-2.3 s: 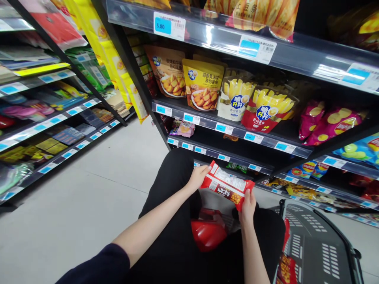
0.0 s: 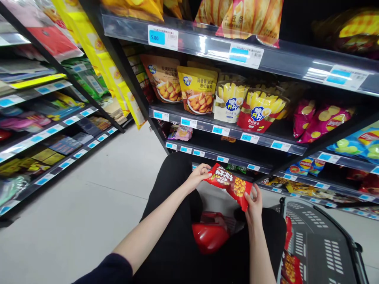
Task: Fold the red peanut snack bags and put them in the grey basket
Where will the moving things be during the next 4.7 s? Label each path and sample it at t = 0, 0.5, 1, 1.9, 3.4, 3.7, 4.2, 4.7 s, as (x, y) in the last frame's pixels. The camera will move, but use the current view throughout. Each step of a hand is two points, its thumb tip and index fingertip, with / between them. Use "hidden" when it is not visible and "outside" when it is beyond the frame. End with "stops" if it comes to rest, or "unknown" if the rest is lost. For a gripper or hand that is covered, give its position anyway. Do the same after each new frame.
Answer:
red peanut snack bag: (229, 184) (230, 189) (230, 193) (226, 189) (231, 187) (225, 210) (219, 179) (217, 177)
left hand: (213, 174)/(211, 170) (218, 180)/(212, 184) (221, 188)/(220, 189) (211, 171)/(213, 174) (211, 167)/(217, 171) (219, 209)/(231, 198) (220, 188)/(221, 175) (220, 184)/(220, 172)
right hand: (247, 192)/(254, 185) (248, 191)/(246, 187) (246, 191)/(244, 190) (244, 190)/(241, 190) (255, 186)/(250, 185) (238, 181)/(239, 189) (228, 188)/(225, 181) (219, 191)/(227, 179)

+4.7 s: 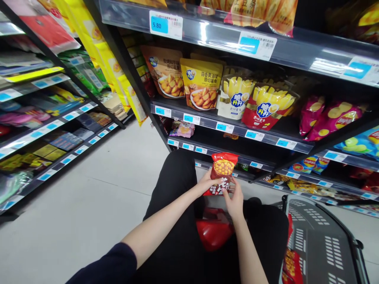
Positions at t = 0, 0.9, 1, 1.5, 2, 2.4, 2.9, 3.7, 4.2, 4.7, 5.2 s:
red peanut snack bag: (221, 174) (226, 183) (226, 183) (229, 186) (227, 191) (224, 192) (222, 202) (220, 201) (237, 190) (237, 186) (225, 186)
left hand: (225, 182)/(223, 169) (228, 194)/(226, 176) (228, 192)/(225, 175) (227, 197)/(224, 173) (228, 189)/(229, 179) (223, 185)/(224, 183) (225, 187)/(223, 187) (227, 185)/(224, 187) (227, 201)/(225, 176) (224, 187)/(226, 182) (224, 180)/(220, 187)
right hand: (223, 189)/(231, 177) (228, 189)/(230, 178) (230, 187)/(231, 177) (239, 183)/(237, 179) (236, 185)/(233, 185) (233, 186)/(229, 188) (230, 186)/(229, 185) (231, 186)/(229, 185) (256, 188)/(256, 190) (250, 191)/(249, 189) (234, 186)/(237, 180)

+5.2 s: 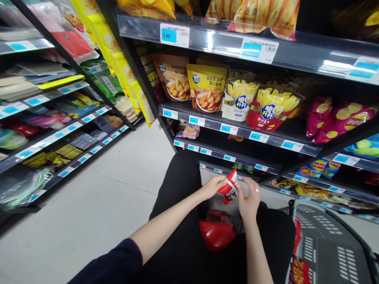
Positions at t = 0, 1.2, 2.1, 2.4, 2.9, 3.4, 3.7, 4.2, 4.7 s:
red peanut snack bag: (229, 186) (217, 200) (223, 195) (223, 187) (211, 186) (190, 199) (192, 197) (187, 205) (185, 222)
left hand: (228, 180)/(224, 187) (222, 189)/(217, 191) (225, 185)/(221, 190) (219, 179)/(219, 184) (198, 181)/(206, 179) (169, 195)/(173, 185) (172, 184)/(176, 185) (171, 187)/(171, 194) (172, 208)/(173, 211)
right hand: (238, 186)/(241, 180) (227, 190)/(225, 195) (227, 189)/(228, 192) (232, 191)/(230, 191) (230, 190)/(226, 181) (209, 198)/(203, 188) (211, 197)/(205, 190) (209, 201)/(208, 207) (209, 210)/(205, 215)

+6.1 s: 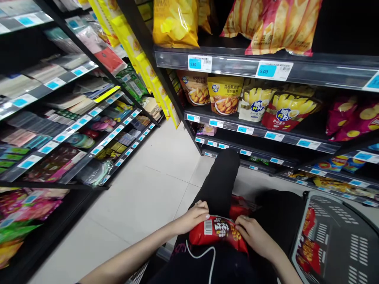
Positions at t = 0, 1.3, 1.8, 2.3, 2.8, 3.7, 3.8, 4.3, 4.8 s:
red peanut snack bag: (217, 231) (236, 214) (250, 205) (252, 206) (255, 208) (264, 211) (268, 212) (279, 212) (279, 224)
left hand: (211, 213)/(203, 222) (246, 217)/(242, 196) (262, 196)/(262, 184) (274, 194)/(267, 194) (275, 196)/(270, 196) (284, 195)/(274, 197) (286, 194)/(276, 200) (290, 202)/(282, 199) (286, 216)/(271, 207)
right hand: (237, 224)/(236, 232) (261, 205)/(255, 209) (271, 198)/(265, 202) (275, 199)/(269, 204) (277, 202)/(273, 209) (284, 200)/(280, 212) (285, 200)/(281, 212) (292, 195)/(288, 208) (285, 198)/(291, 214)

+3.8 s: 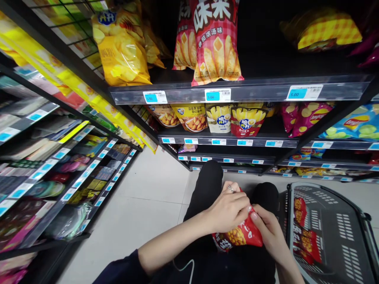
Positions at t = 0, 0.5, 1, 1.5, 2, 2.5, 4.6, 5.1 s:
red peanut snack bag: (237, 229) (246, 226) (250, 237) (251, 223) (256, 214) stops
left hand: (249, 206)/(243, 214) (254, 213)/(248, 212) (255, 227)/(243, 220) (258, 227)/(255, 206) (244, 236)/(244, 221) (236, 217)/(238, 213) (237, 219)/(236, 220) (238, 221)/(237, 219)
right hand: (249, 212)/(250, 224) (253, 207)/(254, 219) (251, 210)/(259, 224) (263, 191)/(262, 199) (277, 181)/(278, 189) (289, 191)/(289, 201) unknown

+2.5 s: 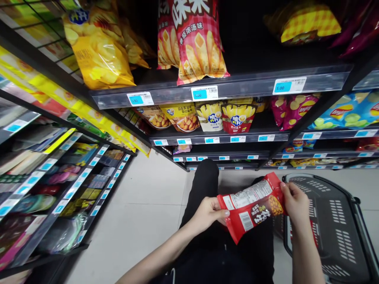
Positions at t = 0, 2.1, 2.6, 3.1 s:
left hand: (231, 214)/(233, 210) (231, 216)/(230, 217) stops

